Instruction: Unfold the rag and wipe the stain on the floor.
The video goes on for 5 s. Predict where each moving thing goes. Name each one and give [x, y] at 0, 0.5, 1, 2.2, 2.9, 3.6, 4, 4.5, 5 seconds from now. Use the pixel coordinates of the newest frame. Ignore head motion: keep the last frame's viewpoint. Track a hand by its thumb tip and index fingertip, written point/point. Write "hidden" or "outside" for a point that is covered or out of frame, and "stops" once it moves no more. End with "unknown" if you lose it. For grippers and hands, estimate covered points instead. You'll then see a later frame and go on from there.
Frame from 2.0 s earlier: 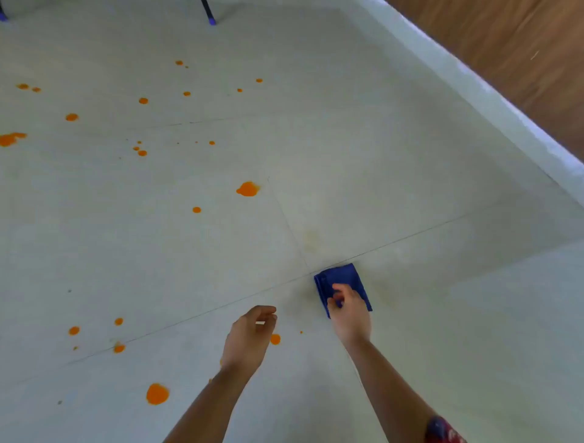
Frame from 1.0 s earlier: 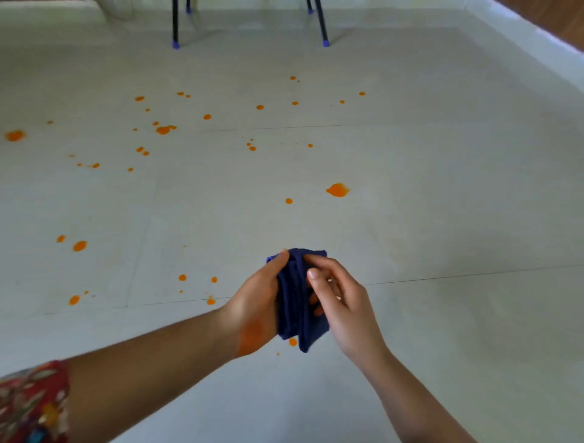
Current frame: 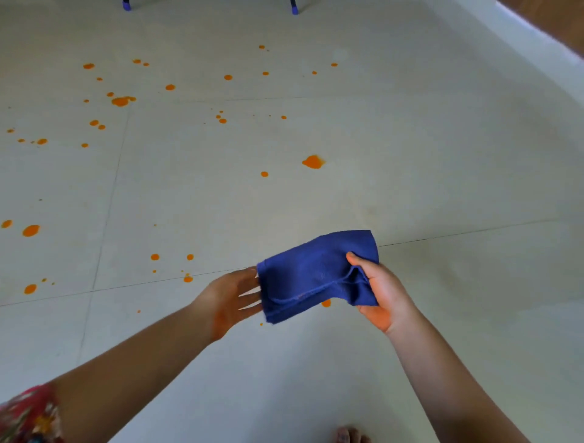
blue cleaning rag: [318, 273] [382, 309] [381, 304] [336, 318] [357, 274] [355, 320] [305, 331] [284, 314] [231, 310]
left hand: [254, 275]/[263, 273] [276, 296]/[287, 297] [267, 340]/[272, 284] [269, 331]/[261, 266] [269, 332]/[263, 268] [238, 370]/[236, 301] [165, 421]/[148, 341] [129, 390]/[98, 339] [74, 391]/[61, 362]
right hand: [344, 254]/[331, 255] [381, 345]/[374, 322] [362, 290]/[366, 269] [319, 320]/[309, 297] [339, 264]/[343, 246] [341, 334]/[320, 313] [294, 349]/[271, 332] [280, 335]/[256, 328] [219, 325]/[198, 313]

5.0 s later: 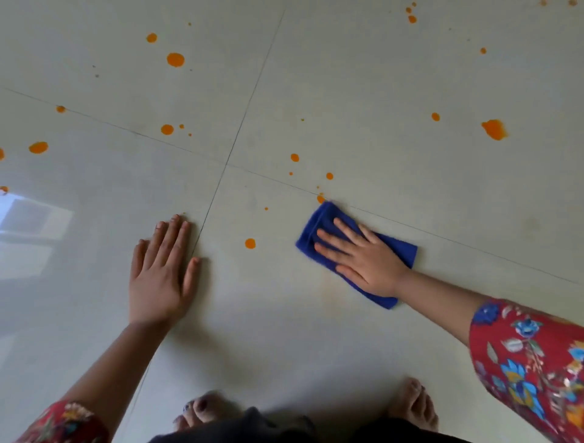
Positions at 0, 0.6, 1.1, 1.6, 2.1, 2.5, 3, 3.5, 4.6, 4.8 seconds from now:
blue cleaning rag: [356, 255] [290, 284] [282, 279] [289, 280] [266, 245] [244, 253] [308, 244] [346, 213] [293, 208] [337, 179]
left hand: [194, 257]/[185, 223] [192, 257]/[185, 224] [173, 256]/[162, 223] [157, 261]/[148, 224] [149, 261]/[135, 226] [167, 257]/[143, 225] [211, 224]/[201, 190] [219, 224]/[209, 194] stops
right hand: [336, 262]/[318, 239] [271, 294]/[250, 275] [268, 293]/[242, 281] [277, 301]/[249, 293] [242, 253]/[219, 238] [217, 263]/[195, 244] [284, 244]/[267, 225] [324, 202]/[321, 181] [267, 214]/[249, 191] [311, 169]/[309, 148]

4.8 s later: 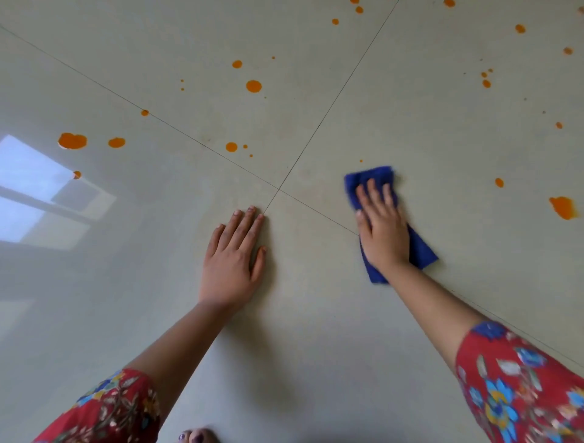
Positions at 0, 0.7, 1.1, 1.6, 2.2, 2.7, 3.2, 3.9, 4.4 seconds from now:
blue cleaning rag: [385, 227] [315, 205] [350, 201] [324, 247] [378, 313] [454, 321] [363, 217] [241, 174] [209, 199]
left hand: [260, 248]/[257, 216] [257, 248]/[252, 214] [218, 252]/[212, 218] [197, 276]/[202, 246] [319, 275]/[320, 237] [345, 289]/[349, 251] [256, 250]/[246, 217] [198, 177]/[227, 199] [104, 222]/[124, 227]
right hand: [361, 211]/[362, 189] [286, 201]/[282, 176] [320, 192]/[317, 168] [293, 247]/[282, 219] [347, 310]/[340, 278] [424, 312]/[421, 280] [337, 205]/[340, 178] [249, 92]/[221, 111] [205, 173]/[188, 160]

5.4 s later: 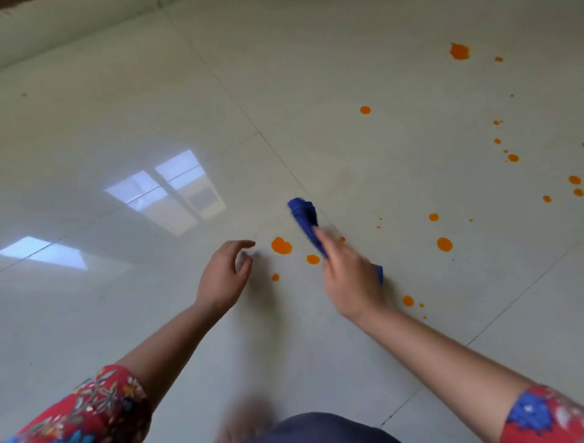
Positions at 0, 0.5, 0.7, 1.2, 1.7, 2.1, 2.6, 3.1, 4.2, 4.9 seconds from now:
blue cleaning rag: [330, 248] [313, 273] [317, 299] [307, 286] [299, 262] [306, 245] [309, 252] [306, 206] [350, 290] [420, 297]
left hand: [248, 255]/[253, 244] [237, 251]/[241, 227] [237, 251]/[241, 227] [238, 248]/[242, 227] [233, 245]/[234, 222] [224, 243]/[222, 222] [225, 243]/[223, 221] [227, 244]/[220, 221] [288, 243]/[289, 220] [298, 255]/[295, 227]
right hand: [326, 258]/[315, 230] [284, 272]/[275, 249] [285, 302]/[280, 272] [277, 283]/[275, 254] [274, 263]/[262, 241] [281, 254]/[265, 236] [283, 252]/[272, 231] [280, 197]/[277, 177] [324, 297]/[312, 269] [392, 291]/[383, 264]

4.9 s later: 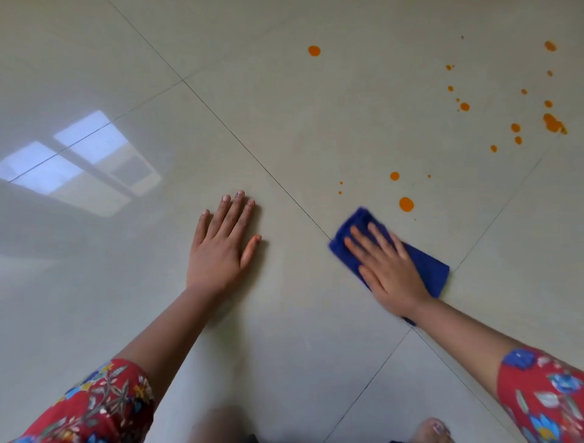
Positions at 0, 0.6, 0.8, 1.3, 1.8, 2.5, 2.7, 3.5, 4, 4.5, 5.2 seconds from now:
blue cleaning rag: [390, 264] [334, 235] [371, 232] [360, 215] [359, 229] [369, 286] [395, 289] [433, 230] [426, 235] [420, 234] [453, 184]
left hand: [254, 236]/[246, 202] [253, 235]/[245, 201] [252, 234]/[244, 200] [244, 232]/[244, 200] [243, 233]/[244, 201] [262, 238]/[256, 202] [278, 229]/[275, 194] [368, 195]/[352, 166] [358, 207]/[349, 179] [356, 206]/[348, 179] [356, 204]/[345, 182]
right hand: [360, 262]/[349, 234] [304, 234]/[298, 204] [343, 223]/[339, 196] [332, 206]/[326, 179] [329, 210]/[341, 183] [353, 308]/[326, 280] [398, 299]/[357, 272] [413, 219]/[401, 201] [401, 237]/[385, 216] [400, 243]/[378, 228] [422, 182]/[413, 157]

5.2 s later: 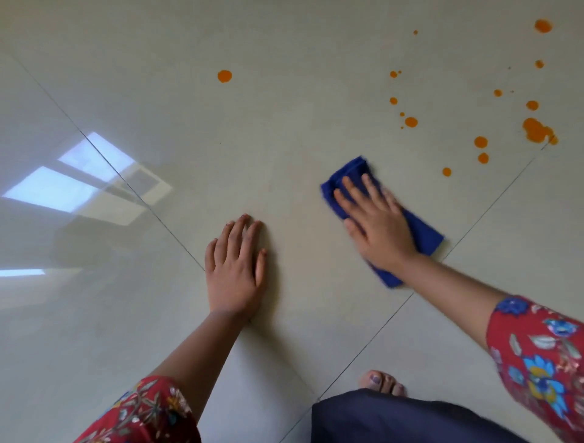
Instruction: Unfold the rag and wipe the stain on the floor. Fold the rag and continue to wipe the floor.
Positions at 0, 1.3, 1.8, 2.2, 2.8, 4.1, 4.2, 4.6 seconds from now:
blue cleaning rag: [381, 222] [304, 124] [269, 107] [266, 133] [343, 137] [336, 225] [330, 221] [326, 232]
left hand: [260, 251]/[253, 224] [221, 161]/[205, 134] [221, 163]/[206, 139] [222, 165]/[206, 141] [213, 167]/[209, 137] [305, 184]/[318, 186] [269, 190]/[278, 188] [331, 242]/[310, 230]
right hand: [345, 219]/[335, 190] [274, 120]/[263, 99] [241, 110]/[227, 92] [239, 139]/[222, 118] [314, 134]/[305, 109] [372, 206]/[369, 201] [393, 217]/[393, 214] [382, 227]/[393, 244]

